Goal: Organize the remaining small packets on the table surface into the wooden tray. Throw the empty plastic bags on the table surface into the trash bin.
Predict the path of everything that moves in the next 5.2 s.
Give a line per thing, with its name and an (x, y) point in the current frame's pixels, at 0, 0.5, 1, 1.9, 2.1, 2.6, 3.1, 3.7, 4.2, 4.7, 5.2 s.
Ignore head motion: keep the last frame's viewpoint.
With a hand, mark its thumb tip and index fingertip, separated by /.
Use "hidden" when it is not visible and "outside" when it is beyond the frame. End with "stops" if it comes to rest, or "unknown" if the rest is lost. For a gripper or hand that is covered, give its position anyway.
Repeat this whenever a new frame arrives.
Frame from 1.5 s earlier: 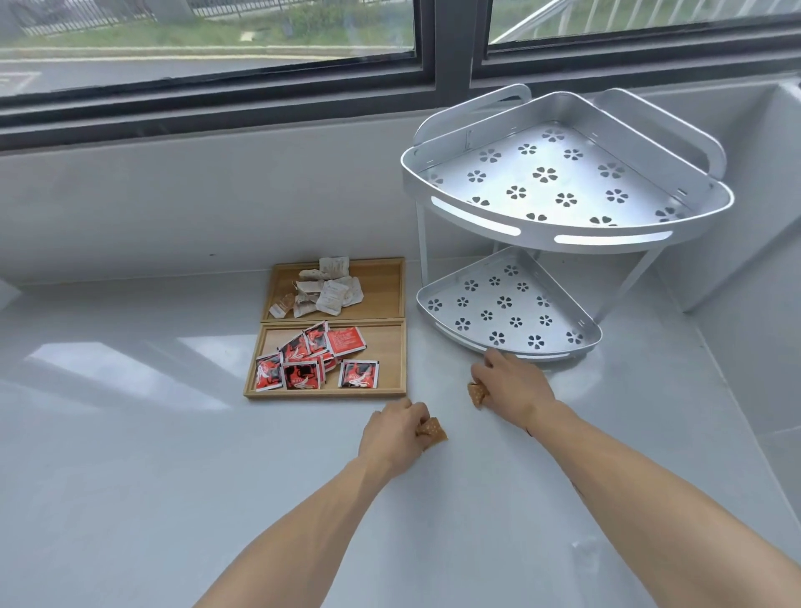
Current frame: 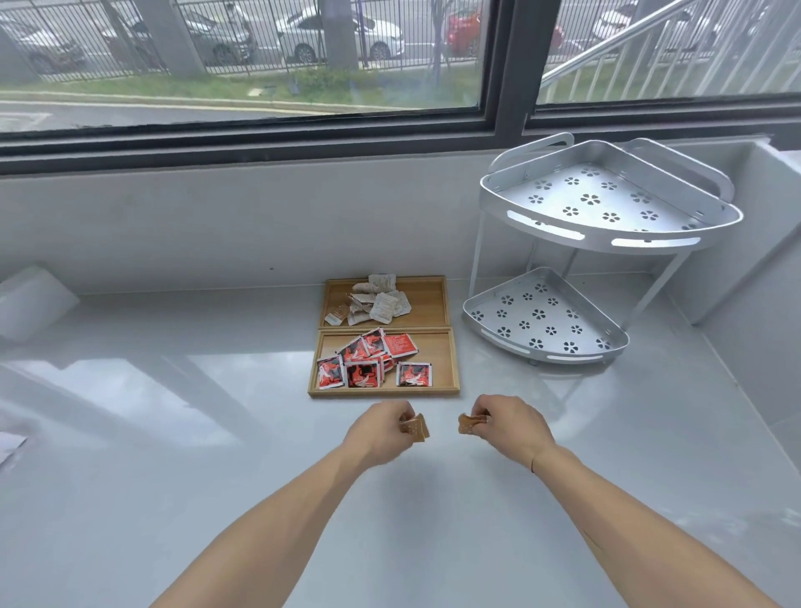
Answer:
small brown tea packet: (417, 429) (366, 354) (388, 309) (389, 312) (387, 309) (387, 309) (387, 309) (387, 309) (387, 309) (387, 309) hidden
small brown tea packet with white tag: (469, 425) (426, 363) (417, 321) (412, 319) (412, 315) stops
clear empty plastic bag: hidden hidden hidden hidden hidden hidden (670, 588) (670, 588) (670, 588) (670, 588) outside
clear empty plastic bag: hidden hidden hidden hidden hidden hidden (780, 584) (780, 584) (780, 584) (780, 584) outside
left hand: (404, 432)/(411, 425) (366, 357)/(363, 346) (378, 310)/(381, 304) (383, 311)/(376, 290) (377, 316)/(371, 300) (378, 366)/(375, 361) (418, 427)/(419, 423) (625, 574)/(612, 564) outside/(708, 584) (724, 582)/(707, 502) (685, 549)/(680, 520)
right hand: (471, 421)/(475, 419) (421, 357)/(423, 351) (421, 306)/(416, 302) (413, 308)/(415, 299) (410, 310)/(416, 307) (426, 350)/(439, 359) (497, 443)/(505, 452) outside outside outside outside

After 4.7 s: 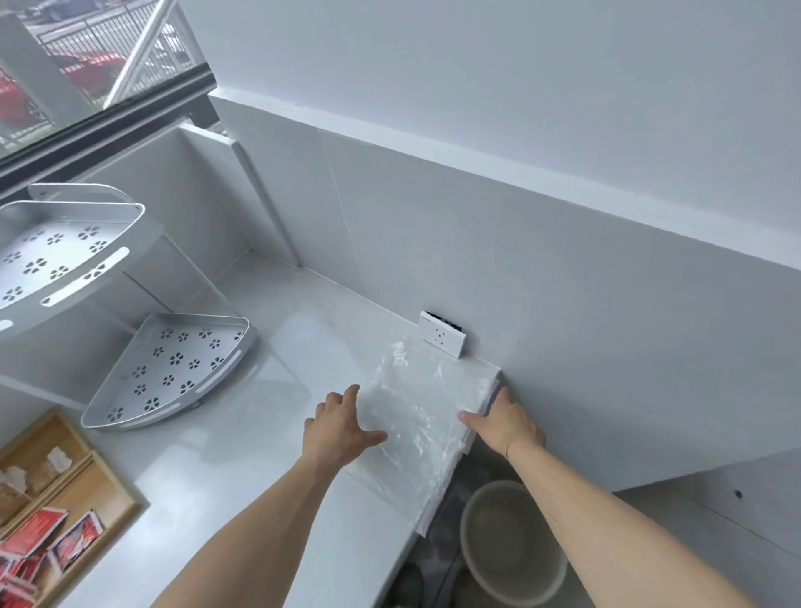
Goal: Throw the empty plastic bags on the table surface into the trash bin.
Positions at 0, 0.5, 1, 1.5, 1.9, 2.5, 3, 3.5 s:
clear empty plastic bag: (400, 464) (402, 470) (443, 493) (496, 509) (520, 552) (497, 552) (490, 544) (493, 539)
clear empty plastic bag: (438, 386) (444, 396) (511, 433) (625, 536) (628, 602) (554, 573) (524, 548) (515, 541)
left hand: (384, 431)/(355, 388) (365, 431)/(357, 413) (410, 455)/(402, 447) (489, 501)/(496, 503) (508, 532)/(506, 534) (492, 541)/(487, 533) (491, 541)/(486, 528) (493, 542)/(488, 518)
right hand: (462, 412)/(499, 400) (485, 418)/(493, 409) (563, 468)/(565, 459) (678, 564)/(665, 538) outside (582, 589)/(583, 584) (540, 564)/(541, 552) (524, 562)/(525, 550)

